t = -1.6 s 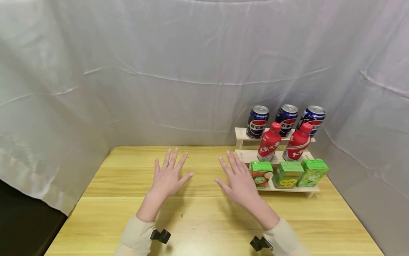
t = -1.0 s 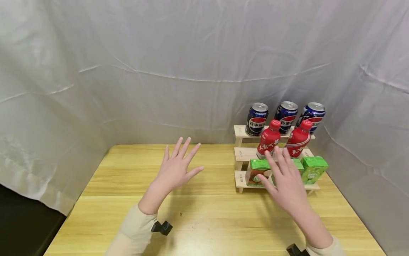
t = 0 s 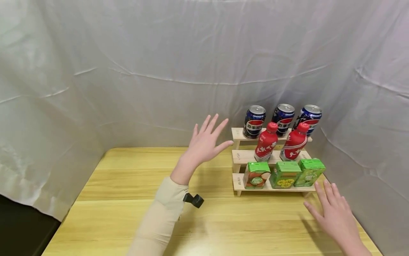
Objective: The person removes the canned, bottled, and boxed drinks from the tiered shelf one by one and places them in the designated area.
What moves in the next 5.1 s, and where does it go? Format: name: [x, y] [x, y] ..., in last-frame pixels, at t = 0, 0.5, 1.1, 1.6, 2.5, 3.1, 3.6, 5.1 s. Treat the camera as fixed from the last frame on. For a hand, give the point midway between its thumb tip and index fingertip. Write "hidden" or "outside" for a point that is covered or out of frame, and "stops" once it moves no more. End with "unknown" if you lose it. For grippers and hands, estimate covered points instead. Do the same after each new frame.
dark blue Pepsi can: [254, 122] [254, 122] [254, 122] [254, 122] [255, 122] [253, 123] [246, 125] [204, 145]
left hand: [231, 130] [247, 120] [255, 115] [256, 112] [258, 117] [255, 118] [249, 119] [207, 142]

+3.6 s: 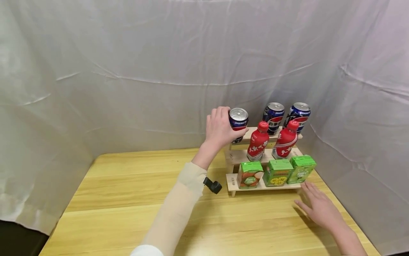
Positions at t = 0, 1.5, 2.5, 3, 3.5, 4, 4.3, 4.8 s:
dark blue Pepsi can: [237, 125] [196, 148] [169, 162] [154, 163] [144, 166] [136, 167] stops
left hand: [240, 119] [198, 144] [170, 158] [155, 159] [145, 161] [137, 163] [135, 163] [133, 162]

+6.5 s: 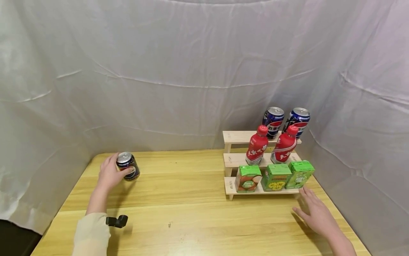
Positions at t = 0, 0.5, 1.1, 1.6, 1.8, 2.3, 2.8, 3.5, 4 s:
left hand: [127, 160] [126, 162] [138, 158] [157, 155] [167, 153] [191, 144] [213, 131] [238, 118] [253, 116]

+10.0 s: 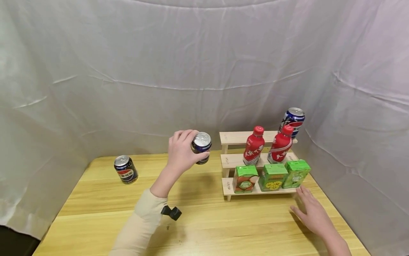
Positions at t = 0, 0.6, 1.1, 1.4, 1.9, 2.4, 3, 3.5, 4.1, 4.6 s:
dark blue Pepsi can: [201, 148] [190, 160] [177, 164] [170, 165] [161, 168] [157, 168] stops
left hand: [205, 144] [193, 156] [180, 160] [174, 162] [164, 164] [160, 165] [158, 165] [157, 164] [155, 163] [155, 162]

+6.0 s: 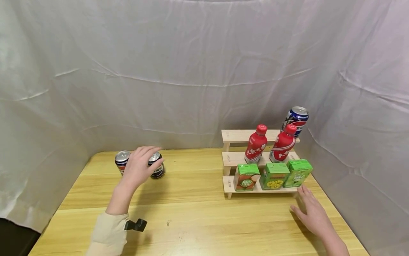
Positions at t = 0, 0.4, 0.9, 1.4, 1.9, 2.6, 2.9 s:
left hand: [164, 155] [173, 151] [190, 142] [211, 134] [231, 127] [260, 119] [276, 114]

